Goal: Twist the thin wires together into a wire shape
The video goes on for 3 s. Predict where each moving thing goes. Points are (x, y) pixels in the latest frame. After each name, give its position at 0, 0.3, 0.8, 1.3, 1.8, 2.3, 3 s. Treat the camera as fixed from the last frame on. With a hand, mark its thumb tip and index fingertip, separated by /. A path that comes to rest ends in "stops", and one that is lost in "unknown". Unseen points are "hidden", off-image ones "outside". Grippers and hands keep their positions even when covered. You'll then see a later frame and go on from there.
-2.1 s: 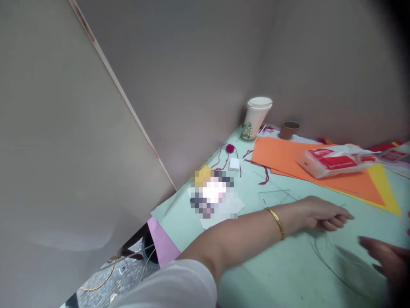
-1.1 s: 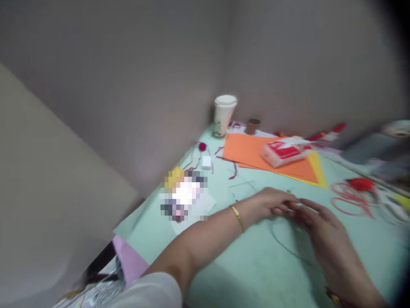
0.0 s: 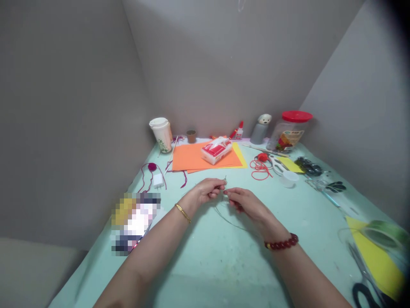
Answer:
left hand: (228, 182)/(224, 185) (230, 190)/(225, 192) (232, 192)/(230, 193) (231, 192)/(228, 192) (229, 194)/(228, 200) (200, 173)/(200, 175) (220, 178)/(221, 183)
right hand: (227, 195)/(226, 196) (251, 203)/(257, 211) (242, 185)/(242, 186) (226, 187)/(235, 194) (228, 191)/(237, 196) (228, 193)/(237, 195) (226, 188)/(237, 192)

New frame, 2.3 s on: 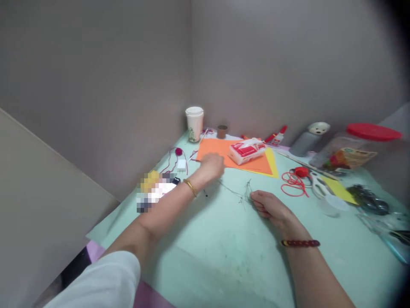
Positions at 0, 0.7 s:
left hand: (224, 168)/(223, 170) (244, 178)/(243, 184)

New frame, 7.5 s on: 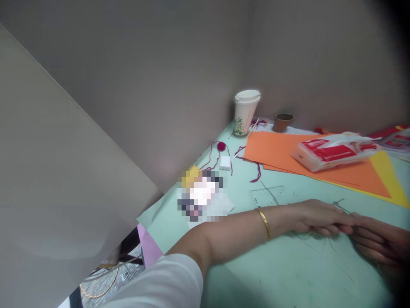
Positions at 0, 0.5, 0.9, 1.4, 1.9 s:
thin green wire bundle: (341, 217) (342, 215) (330, 218) (329, 220) (325, 215)

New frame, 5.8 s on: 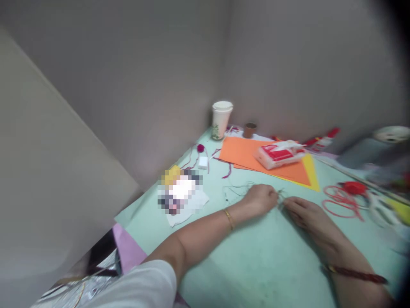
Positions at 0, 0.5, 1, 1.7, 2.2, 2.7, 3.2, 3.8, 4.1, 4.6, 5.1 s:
left hand: (277, 197)/(280, 203) (279, 198)/(283, 205) (281, 206)/(280, 200) (281, 202)/(284, 200) (290, 198)/(284, 202) (284, 198)/(283, 200) (287, 200)/(281, 201) (285, 200)/(281, 201) (284, 199)/(281, 201) (284, 200)/(281, 200) (287, 200)/(282, 201)
right hand: (284, 201)/(288, 210) (283, 201)/(287, 208) (282, 200)/(285, 209) (284, 204)/(284, 209) (286, 205)/(281, 208) (286, 204)/(283, 207) (281, 218)/(284, 224) (318, 223)/(318, 231) (311, 199)/(308, 202) (297, 195)/(294, 198) (283, 190)/(285, 201)

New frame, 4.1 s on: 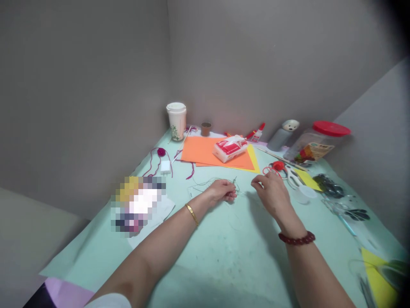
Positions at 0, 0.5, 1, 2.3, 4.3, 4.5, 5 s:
thin green wire bundle: (236, 188) (238, 189) (235, 190) (234, 189) (235, 190) (231, 191) (229, 194)
right hand: (253, 182)/(252, 185) (244, 182)/(243, 184) (234, 180)/(237, 189) (239, 181)/(237, 182) unknown

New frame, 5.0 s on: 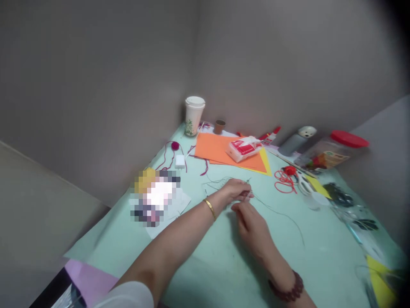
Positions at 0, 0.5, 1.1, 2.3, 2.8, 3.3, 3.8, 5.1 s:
right hand: (239, 212)/(233, 213) (246, 211)/(243, 212) (249, 200)/(251, 209) (256, 187)/(253, 185) (255, 190)/(255, 197) (255, 192)/(261, 196) (254, 190)/(256, 194) (256, 192)/(261, 196)

